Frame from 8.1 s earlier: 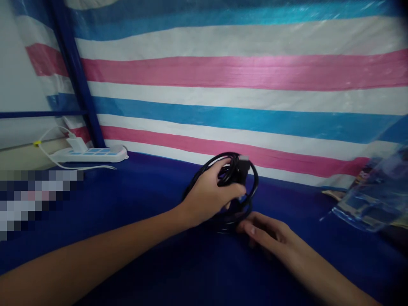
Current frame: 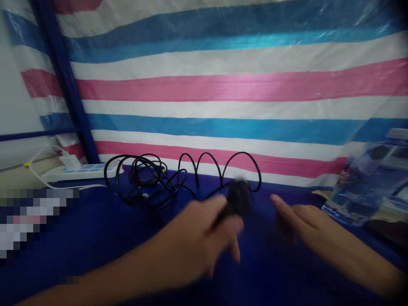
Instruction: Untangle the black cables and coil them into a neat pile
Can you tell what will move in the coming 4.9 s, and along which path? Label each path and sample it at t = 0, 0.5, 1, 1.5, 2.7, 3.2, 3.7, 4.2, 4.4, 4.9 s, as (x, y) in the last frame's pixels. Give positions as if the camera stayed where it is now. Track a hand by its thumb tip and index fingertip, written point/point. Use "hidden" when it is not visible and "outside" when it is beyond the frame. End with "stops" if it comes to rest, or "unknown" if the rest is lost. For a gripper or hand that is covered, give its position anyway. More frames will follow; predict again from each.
black HDMI cable: (237, 200) (282, 132) (257, 124) (226, 89) (231, 126) (223, 121) (223, 141) (232, 110) (255, 102) (223, 116)
left hand: (245, 230)/(238, 240) (289, 113)/(307, 138) (278, 105)/(275, 121) (248, 64)/(251, 81) (218, 87)/(228, 100) (212, 87)/(210, 98) (225, 84)/(221, 100) (202, 83)/(205, 94) (199, 76)/(208, 81) (209, 84)/(220, 92)

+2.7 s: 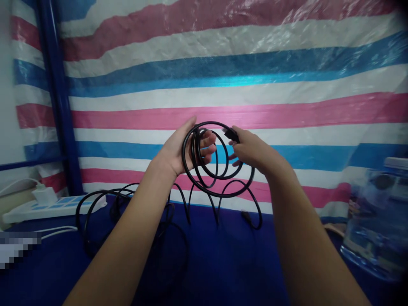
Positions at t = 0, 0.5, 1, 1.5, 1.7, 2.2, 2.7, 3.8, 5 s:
black HDMI cable: (215, 158) (209, 152) (207, 176) (216, 142) (238, 134) (207, 147) (209, 157) (209, 144) (225, 110)
left hand: (199, 121)/(210, 133) (194, 120)/(191, 132) (204, 119)/(201, 135) (183, 117)/(187, 127) (179, 112)/(189, 116) (190, 118)/(201, 125) (207, 125)/(197, 143) (191, 103)/(197, 117) (178, 83)/(191, 83)

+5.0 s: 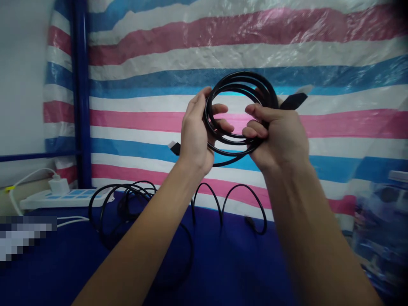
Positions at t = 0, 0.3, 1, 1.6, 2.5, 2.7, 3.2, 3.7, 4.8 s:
black HDMI cable: (241, 116) (218, 127) (230, 165) (233, 119) (297, 211) (264, 297) outside outside (306, 288)
left hand: (202, 91)/(213, 92) (192, 95)/(207, 111) (225, 113)/(234, 117) (212, 106)/(213, 127) (262, 190)/(250, 226) (238, 238)/(231, 255) (221, 257)/(211, 258) (217, 257)/(214, 252) (234, 274)/(235, 270)
right hand: (250, 111)/(257, 104) (233, 122)/(231, 100) (235, 151)/(223, 131) (237, 121)/(231, 123) (256, 208)/(255, 217) (257, 259)/(261, 270) (249, 268)/(257, 277) (259, 275)/(254, 271) (306, 262)/(316, 266)

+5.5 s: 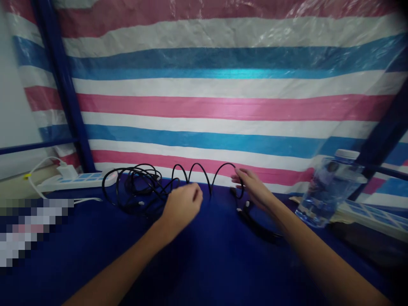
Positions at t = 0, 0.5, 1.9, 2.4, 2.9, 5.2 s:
black HDMI cable: (204, 179) (204, 174) (249, 126) (236, 123) (236, 150) (216, 154)
bundle of black cables: (136, 190) (136, 190) (136, 190) (158, 198) (176, 202) (176, 202)
left hand: (199, 192)/(199, 198) (208, 153)/(206, 166) unknown
right hand: (237, 168)/(235, 170) (201, 153)/(193, 163) (239, 129)/(255, 141) (237, 121)/(254, 139) (245, 117)/(244, 132) (227, 141)/(226, 146)

